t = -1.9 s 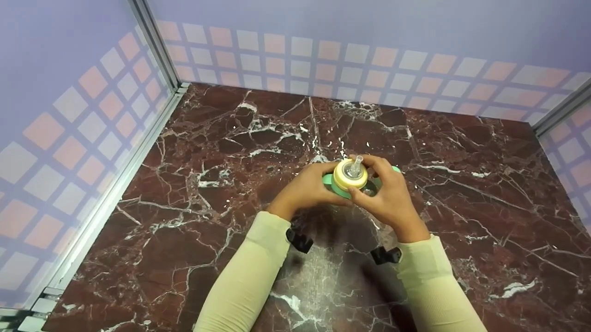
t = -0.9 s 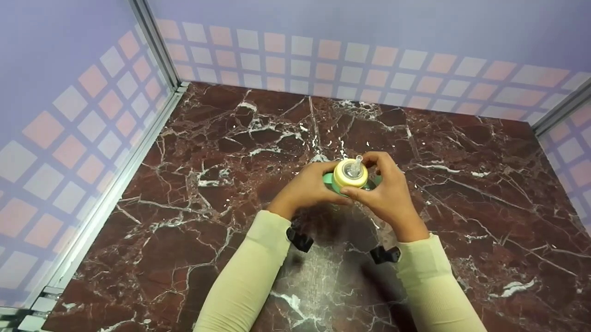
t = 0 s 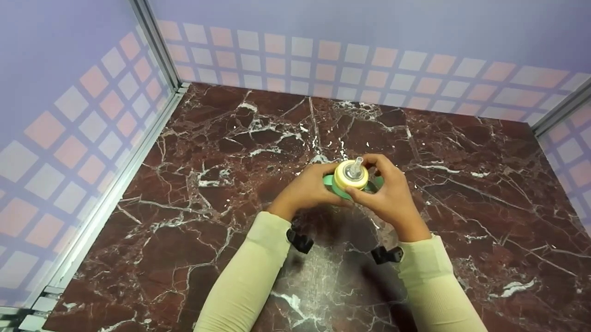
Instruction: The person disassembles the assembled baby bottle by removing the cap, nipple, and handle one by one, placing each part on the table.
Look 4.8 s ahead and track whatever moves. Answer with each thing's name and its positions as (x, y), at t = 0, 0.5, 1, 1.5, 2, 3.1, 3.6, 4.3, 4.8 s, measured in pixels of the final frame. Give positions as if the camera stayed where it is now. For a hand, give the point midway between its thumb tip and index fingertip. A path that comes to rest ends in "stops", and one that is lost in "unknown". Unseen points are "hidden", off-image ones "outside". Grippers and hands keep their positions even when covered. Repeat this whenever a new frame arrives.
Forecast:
clear nipple with yellow screw ring: (352, 174) (352, 173) (354, 172) (358, 171) (362, 168) (367, 168) (366, 170) (367, 173) (367, 176)
left hand: (351, 184) (350, 184) (351, 185) (347, 183) (343, 185) (339, 186) stops
right hand: (349, 173) (350, 172) (353, 170) (357, 168) (361, 167) (366, 166) (365, 168) stops

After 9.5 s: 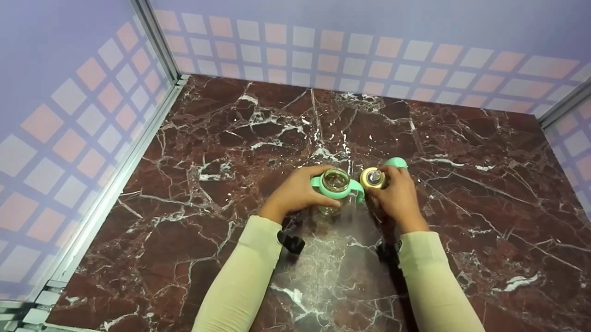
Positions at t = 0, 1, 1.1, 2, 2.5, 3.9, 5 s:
right hand: (370, 176) (374, 172) (374, 172) (374, 171) (368, 175) (354, 184) (351, 185)

